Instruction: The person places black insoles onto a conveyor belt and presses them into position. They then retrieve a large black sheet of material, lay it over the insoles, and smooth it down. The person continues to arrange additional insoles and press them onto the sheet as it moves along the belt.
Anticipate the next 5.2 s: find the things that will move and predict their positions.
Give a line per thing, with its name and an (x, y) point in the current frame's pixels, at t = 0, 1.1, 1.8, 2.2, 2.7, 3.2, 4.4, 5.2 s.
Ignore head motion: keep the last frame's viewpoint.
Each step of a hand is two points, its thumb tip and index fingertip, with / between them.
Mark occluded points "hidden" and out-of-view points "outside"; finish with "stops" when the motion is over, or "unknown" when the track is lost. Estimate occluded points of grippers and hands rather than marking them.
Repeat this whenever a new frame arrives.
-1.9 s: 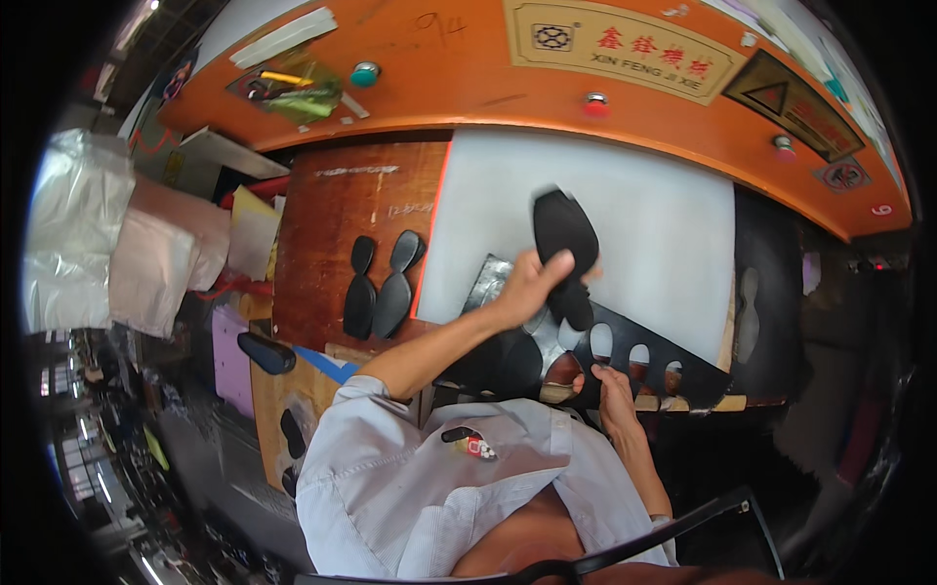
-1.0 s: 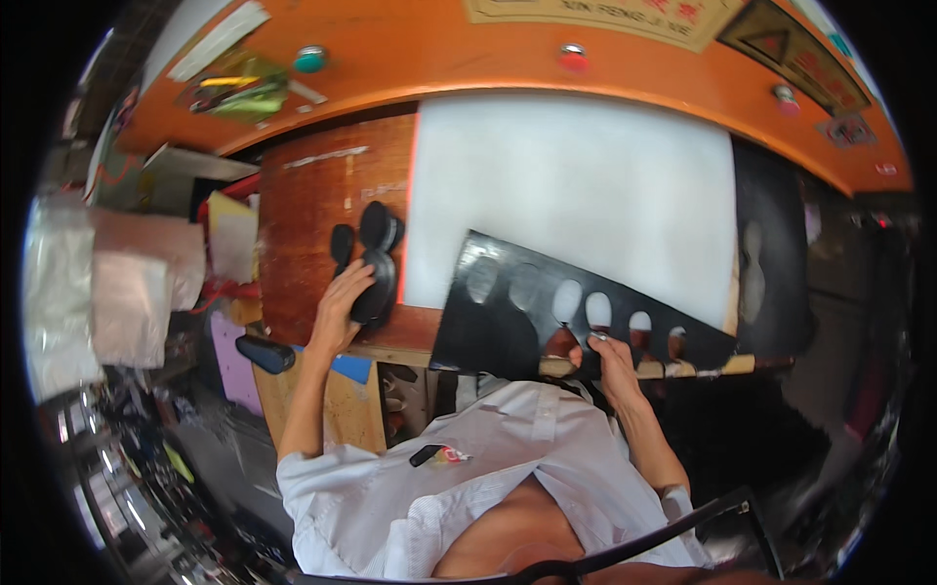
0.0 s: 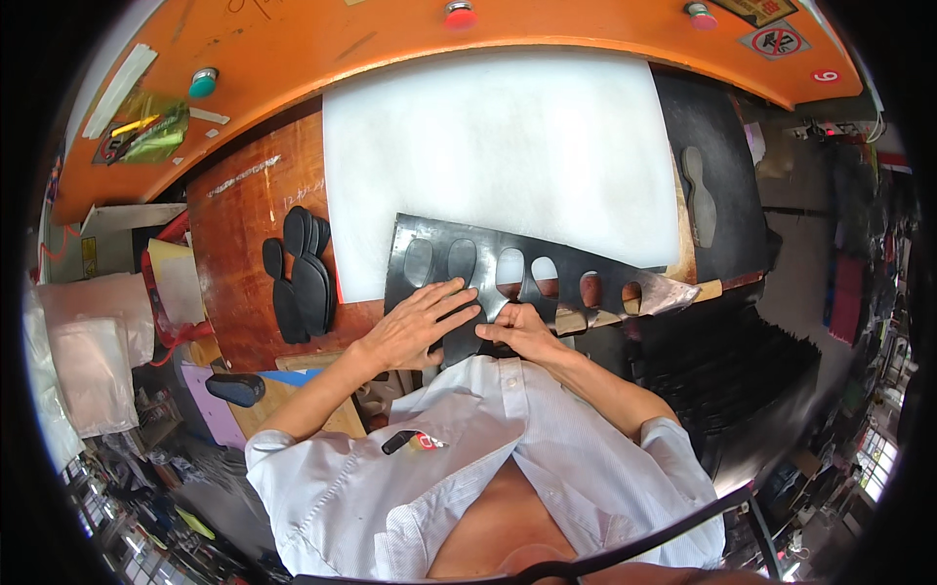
black sheet with cut-out holes: (524, 290) (521, 298) (501, 303) (499, 297) (490, 291) (493, 304) (499, 346) (623, 524)
black insole: (416, 278) (425, 289) (423, 305) (353, 246) (385, 220) stops
left hand: (440, 343)/(475, 311) (397, 358)/(435, 308) (403, 341)/(437, 313) (359, 244)/(378, 246) (370, 316)/(363, 296) (412, 275)/(421, 292) (483, 365)/(465, 370) (705, 486)/(691, 476)
right hand: (476, 331)/(499, 335) (467, 317)/(460, 327) (447, 332)/(447, 337) (445, 333)/(439, 334) (449, 327)/(443, 336) (471, 344)/(474, 333) (530, 405)/(535, 391) (632, 543)/(635, 540)

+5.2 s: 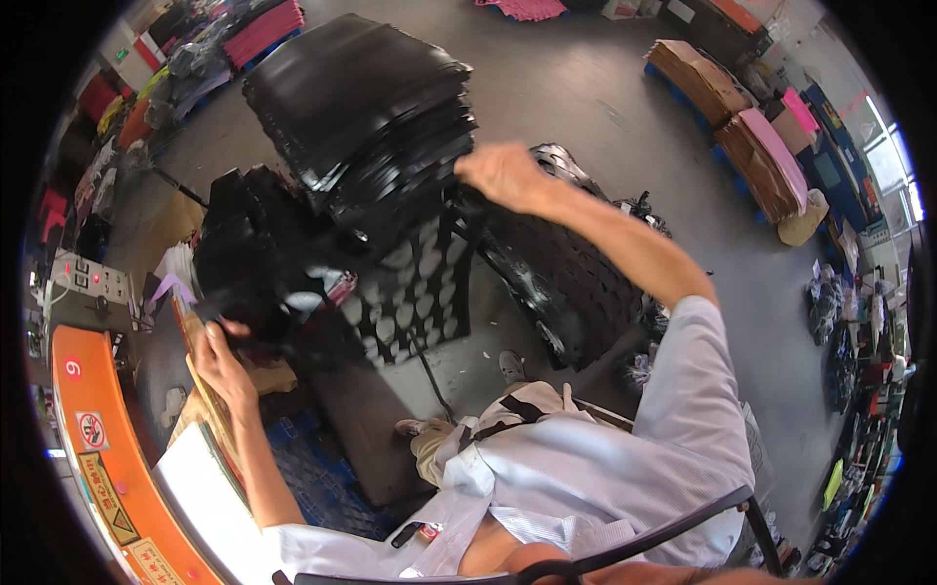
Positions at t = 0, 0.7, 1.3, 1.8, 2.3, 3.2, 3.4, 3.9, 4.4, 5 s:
black sheet with cut-out holes: (384, 285) (659, 545) stops
clear plastic bag: hidden hidden hidden hidden hidden hidden outside outside (563, 580) (539, 581)
left hand: (210, 322)/(231, 327) (512, 389)/(503, 380) (455, 473)/(451, 469) (454, 510)/(451, 506) (493, 515)/(492, 512) outside outside outside (579, 582)/(583, 581) (550, 584)/outside
right hand: (467, 177)/(462, 173) (648, 338)/(649, 340) (416, 385)/(430, 382) outside/(372, 576) unknown

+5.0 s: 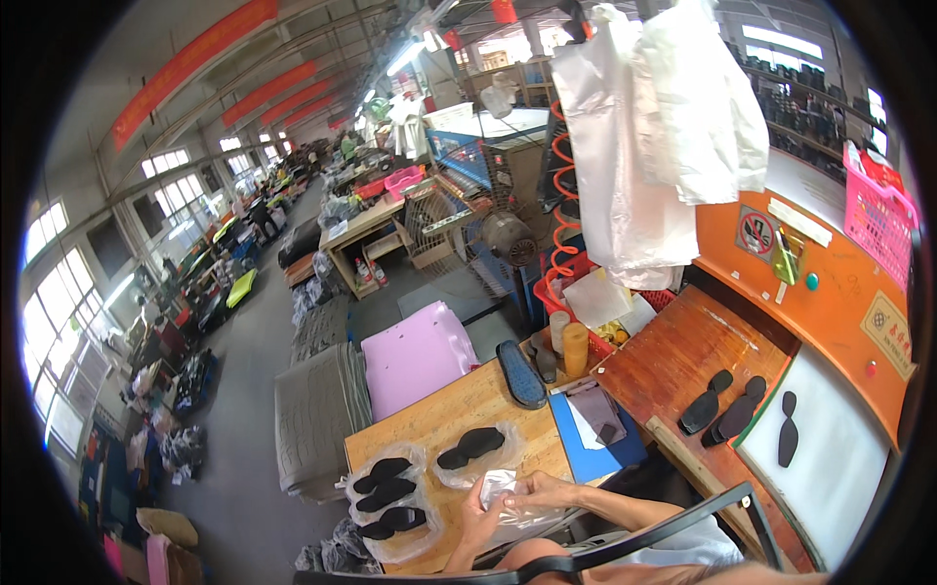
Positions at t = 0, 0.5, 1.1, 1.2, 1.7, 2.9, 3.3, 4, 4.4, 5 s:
clear plastic bag: (515, 497) (526, 515) (549, 504) (545, 503) (528, 525) (495, 456) (499, 463) (518, 522) (537, 523) (526, 526)
left hand: (503, 496)/(491, 473) (517, 497)/(499, 469) (525, 492)/(530, 495) (511, 498)/(517, 501) (482, 540)/(464, 531) (420, 478)/(421, 471) (458, 520)/(454, 507) (443, 520)/(454, 515) (476, 543)/(476, 538) (461, 544)/(472, 540)
right hand: (508, 503)/(513, 500) (544, 498)/(541, 507) (534, 507)/(543, 509) (541, 500)/(546, 501) (541, 476)/(549, 482) (562, 416)/(560, 414) (580, 453)/(581, 450) (592, 491)/(588, 503) (593, 484)/(587, 491) (581, 495)/(584, 497)

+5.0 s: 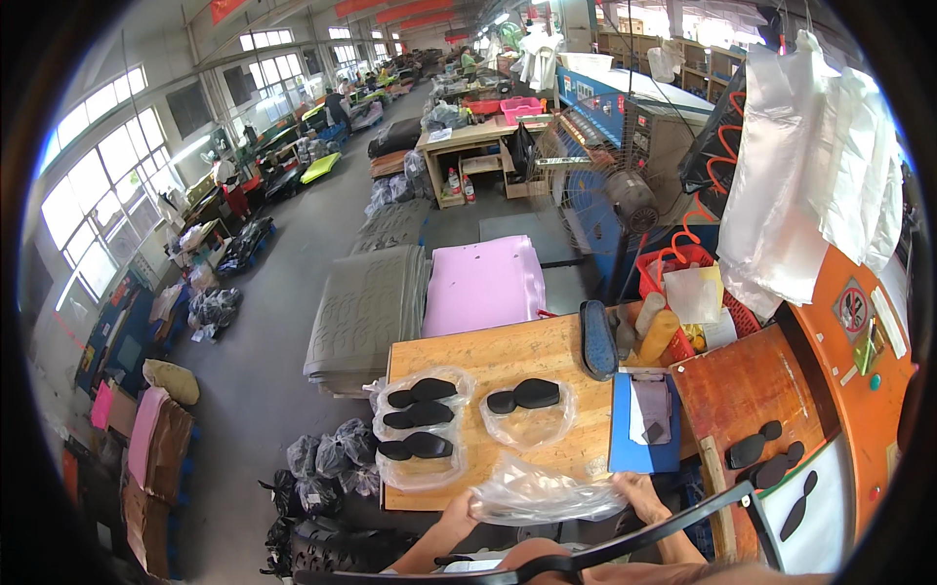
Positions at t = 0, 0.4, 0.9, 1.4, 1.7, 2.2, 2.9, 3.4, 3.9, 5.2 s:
clear plastic bag: (545, 494) (555, 508) (543, 487) (516, 505) (531, 496) (532, 480) (538, 480) (531, 469) (525, 476) (519, 476)
clear bag holding black insoles: (527, 407) (527, 407) (527, 407) (527, 407) (527, 407) (527, 407) (527, 407) (525, 399) (525, 399) (526, 385)
left hand: (473, 490)/(485, 489) (488, 508)/(496, 511) (463, 476)/(477, 473) (444, 486)/(448, 490) (466, 475)/(476, 480) (477, 471)/(476, 473) (526, 497)/(524, 464) (534, 499)/(529, 464) (528, 507)/(517, 465) (508, 498)/(505, 457)
right hand: (610, 484)/(609, 486) (624, 471)/(617, 480) (627, 467)/(623, 471) (581, 501)/(587, 503) (590, 459)/(587, 471) (543, 482)/(543, 469) (547, 480)/(550, 466) (519, 433)/(527, 428) (517, 427)/(527, 416) (542, 489)/(538, 461)

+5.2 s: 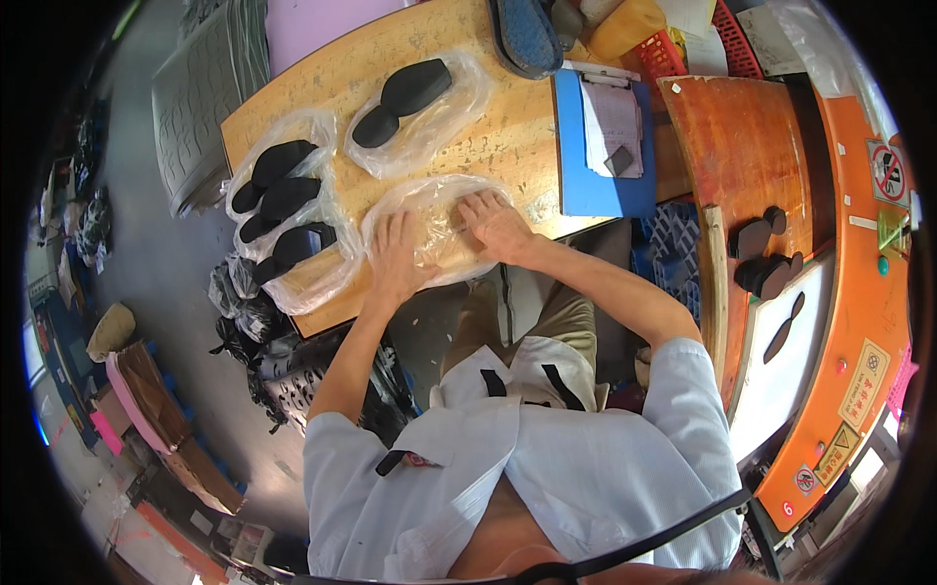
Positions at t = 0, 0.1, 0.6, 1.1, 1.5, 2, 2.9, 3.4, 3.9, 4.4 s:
small stack of black insoles: (757, 234) (757, 234) (757, 234) (757, 234) (757, 234) (757, 234) (752, 232) (803, 282) (776, 272) (765, 256)
stack of black insoles: (766, 275) (766, 275) (766, 275) (766, 275) (766, 275) (766, 275) (766, 275) (766, 275) (755, 263) (744, 249)
clear plastic bag: (439, 230) (439, 230) (438, 227) (435, 220) (427, 214) (406, 205) stops
left hand: (434, 266)/(412, 212) (439, 264)/(424, 212) (433, 260)/(408, 200) (429, 255)/(404, 192) (430, 235)/(422, 197) (716, 218)/(715, 189) (731, 223)/(721, 206) (782, 265)/(771, 253) (755, 261)/(736, 236) (734, 246)/(716, 223)
right hand: (475, 245)/(460, 207) (468, 238)/(454, 210) (478, 224)/(463, 196) (473, 210)/(460, 189) (504, 232)/(507, 219) (756, 297)/(754, 299) (744, 304)/(747, 298) (741, 299)/(706, 283) (743, 283)/(715, 269) (733, 265)/(723, 255)

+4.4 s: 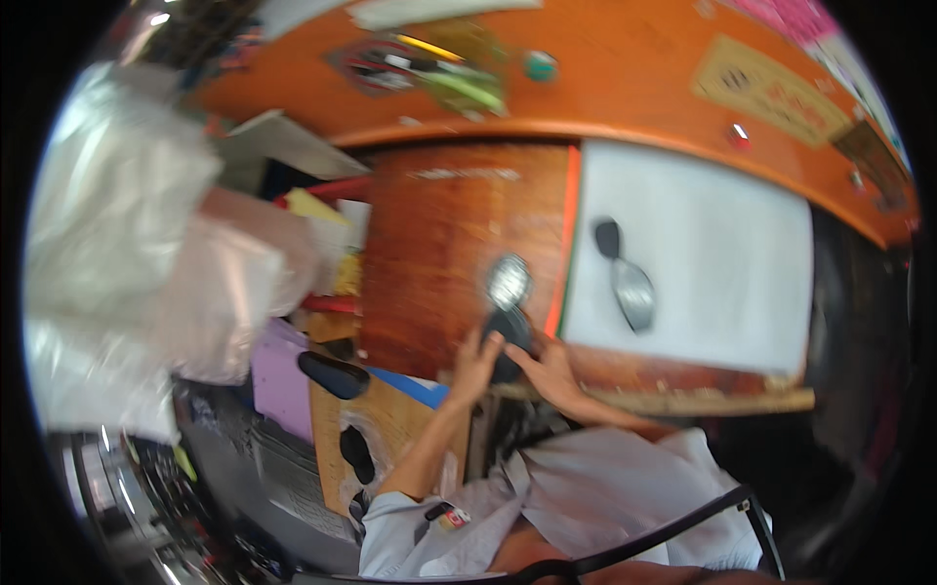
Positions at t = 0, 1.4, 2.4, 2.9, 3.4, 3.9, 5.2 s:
small stack of black insoles: (507, 314) (436, 323) (462, 319) (458, 320) (456, 313) (465, 324) (461, 326)
stack of black insoles: (507, 319) (446, 311) (469, 310) (466, 309) (463, 302) (472, 313) (468, 316)
left hand: (498, 333)/(490, 319) (487, 343)/(471, 328) (501, 320)/(448, 280) (500, 321)/(443, 277) (497, 316)/(443, 274) (506, 320)/(452, 277) (496, 328)/(444, 292)
right hand: (509, 348)/(515, 331) (484, 329)/(465, 281) (500, 322)/(470, 260) (496, 320)/(472, 256) (481, 281)/(482, 242) (477, 269)/(475, 249) (499, 327)/(471, 265)

